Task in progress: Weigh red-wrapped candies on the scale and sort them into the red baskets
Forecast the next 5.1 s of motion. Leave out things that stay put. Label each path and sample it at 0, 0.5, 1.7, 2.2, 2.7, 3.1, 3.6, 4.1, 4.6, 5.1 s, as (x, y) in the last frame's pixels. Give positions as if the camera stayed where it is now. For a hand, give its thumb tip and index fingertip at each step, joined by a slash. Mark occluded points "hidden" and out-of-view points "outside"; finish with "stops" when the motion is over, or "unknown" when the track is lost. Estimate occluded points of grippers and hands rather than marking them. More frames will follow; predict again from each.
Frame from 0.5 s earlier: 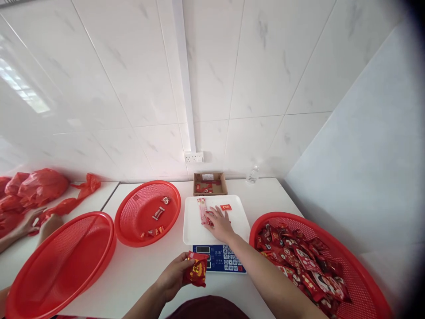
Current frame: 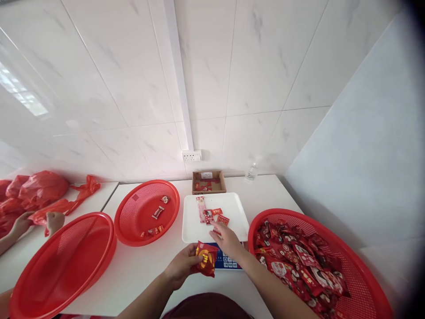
red snack bag with yellow emblem: (206, 259) (221, 274) (213, 268) (211, 268) (211, 267) (206, 266) (206, 258) (197, 229) (210, 237) (289, 275)
bunch of small red candies: hidden hidden hidden hidden (301, 240) (224, 221) (213, 224) stops
left hand: (204, 258)/(205, 249) (221, 269)/(222, 261) (212, 269)/(213, 255) (210, 269)/(212, 256) (209, 269)/(210, 256) (201, 269)/(203, 256) (203, 258)/(202, 249) (199, 239)/(191, 222) (213, 246)/(210, 223) unknown
right hand: (210, 232)/(207, 224) (232, 259)/(227, 257) (307, 243)/(312, 238) (312, 250)/(311, 245) (295, 234)/(290, 232) (223, 220)/(221, 220) (224, 222)/(228, 210) (251, 250)/(248, 240) (245, 261)/(242, 246) (291, 264)/(293, 247)

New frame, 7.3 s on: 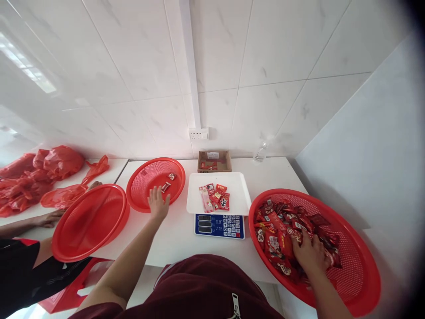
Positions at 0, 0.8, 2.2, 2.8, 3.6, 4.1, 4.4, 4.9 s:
red plastic basket: (90, 222) (89, 223) (141, 176) (159, 193) stops
long pink candy packet: (206, 198) (206, 198) (206, 198) (204, 194) (177, 199) (158, 203) stops
red candy packet with dark lettering: (224, 202) (224, 202) (224, 202) (224, 202) (224, 202) (225, 197) (211, 196) (190, 195)
small flat red candy: (221, 189) (221, 189) (221, 189) (221, 189) (221, 189) (227, 190) (212, 187) (189, 183)
bunch of small red candies: (216, 198) (216, 198) (216, 198) (213, 196) (178, 180) (179, 186) stops
left hand: (168, 194)/(161, 187) (143, 201)/(126, 199) (159, 193)/(156, 189) (229, 206)/(223, 188) (186, 180)/(184, 174) (232, 204)/(230, 190) (223, 197)/(222, 196) (176, 188)/(172, 184)

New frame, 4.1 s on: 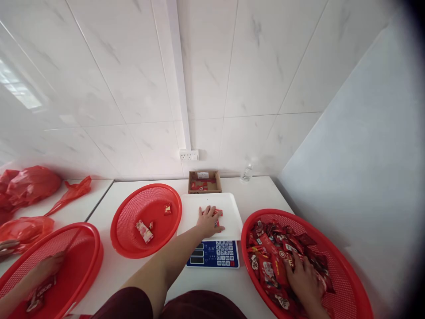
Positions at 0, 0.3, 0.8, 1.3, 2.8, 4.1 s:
red candy packet with dark lettering: (216, 222) (199, 221) (177, 219) (159, 218) stops
small flat red candy: (218, 213) (202, 210) (177, 205) (153, 201) stops
round snack with cartoon face: hidden hidden hidden (288, 251) (220, 250) (200, 242)
bunch of red candy packets: hidden hidden hidden hidden (286, 244) (237, 225)
left hand: (224, 228)/(222, 213) (215, 221)/(214, 219) (166, 213)/(162, 208) (187, 232)/(186, 225) (225, 249)/(224, 245) (202, 242)/(199, 230)
right hand: (286, 259)/(294, 253) (286, 259)/(294, 253) (290, 255)/(296, 246) (295, 247)/(294, 242) (286, 246)/(280, 241) (240, 212)/(235, 212)

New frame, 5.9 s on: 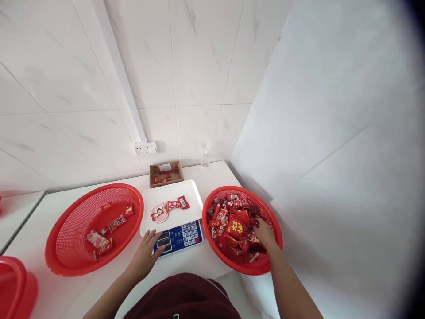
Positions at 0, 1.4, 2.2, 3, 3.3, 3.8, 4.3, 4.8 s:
red candy packet with white dots: hidden hidden hidden hidden (251, 209) (251, 213) (244, 211) (239, 204)
left hand: (161, 245)/(162, 233) (173, 235)/(171, 220) (156, 244)/(155, 234) (154, 247)/(155, 237) (158, 245)/(160, 235) (159, 248)/(160, 237) (160, 249)/(163, 237) (167, 246)/(169, 235)

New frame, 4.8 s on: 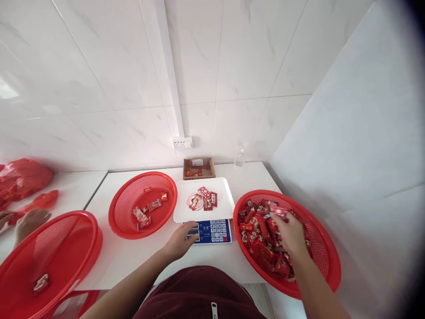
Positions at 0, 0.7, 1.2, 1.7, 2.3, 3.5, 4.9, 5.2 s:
red plastic basket: (45, 266) (45, 266) (45, 266) (45, 266) (45, 266) (43, 222) (128, 192) (137, 200)
bunch of red candy packets: (209, 198) (209, 198) (209, 198) (209, 198) (209, 198) (209, 198) (201, 197) (200, 191)
red candy packet with white dots: (278, 212) (226, 229) (218, 234) (216, 234) (254, 226) stops
left hand: (197, 236)/(200, 226) (204, 215)/(202, 211) (212, 230)/(211, 232) (203, 228)/(203, 229) (143, 224)/(132, 214) (105, 212)/(102, 199) (141, 219)/(143, 215) (141, 227)/(143, 226)
right hand: (270, 214)/(270, 212) (219, 229)/(220, 230) (212, 239)/(212, 225) (216, 236)/(215, 229) (233, 243)/(237, 229) (236, 242)/(242, 228) (200, 204)/(202, 194) (208, 195)/(206, 192)

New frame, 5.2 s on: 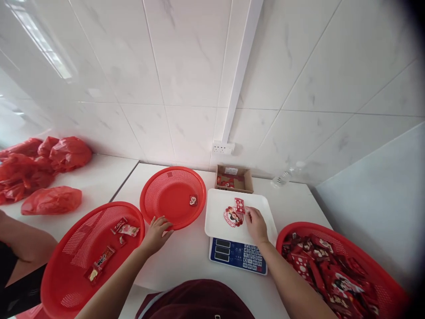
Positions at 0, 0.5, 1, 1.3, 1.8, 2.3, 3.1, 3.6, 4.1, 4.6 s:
round snack with cartoon face: (233, 216) (233, 216) (234, 216) (230, 206) (168, 208) stops
bunch of red candy packets: (240, 206) (240, 206) (240, 209) (236, 204) (193, 193) stops
red candy packet with white dots: hidden hidden hidden hidden hidden hidden hidden hidden (309, 252) (233, 204)
bunch of plain red candy packets: hidden hidden hidden hidden hidden hidden hidden hidden (321, 273) (237, 243)
left hand: (172, 230)/(173, 227) (173, 234)/(170, 233) (174, 234)/(173, 232) (176, 237)/(176, 232) (178, 232)/(179, 226) (197, 230)/(198, 223) (198, 237)/(199, 230) (202, 238)/(202, 231) (214, 241)/(214, 233) (236, 249)/(234, 235)
right hand: (248, 213)/(244, 208) (216, 192)/(220, 182) (232, 214)/(233, 209) (229, 198)/(232, 200) (245, 215)/(248, 203) (382, 290)/(372, 287) (324, 275)/(320, 276) unknown

